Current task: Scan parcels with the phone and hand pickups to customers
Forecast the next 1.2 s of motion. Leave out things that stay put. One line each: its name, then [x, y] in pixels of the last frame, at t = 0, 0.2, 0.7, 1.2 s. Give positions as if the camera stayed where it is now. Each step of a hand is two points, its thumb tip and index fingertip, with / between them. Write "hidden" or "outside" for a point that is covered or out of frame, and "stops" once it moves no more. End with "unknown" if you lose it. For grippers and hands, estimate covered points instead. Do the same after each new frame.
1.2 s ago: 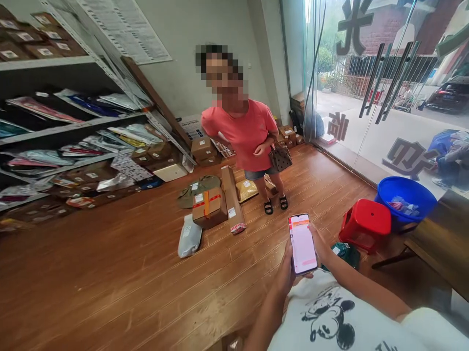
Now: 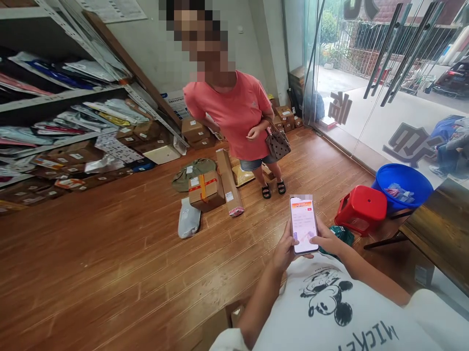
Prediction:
right hand: [308, 240]/[301, 216] [308, 235]/[300, 218] [313, 212]/[305, 218] [314, 240]/[314, 214]

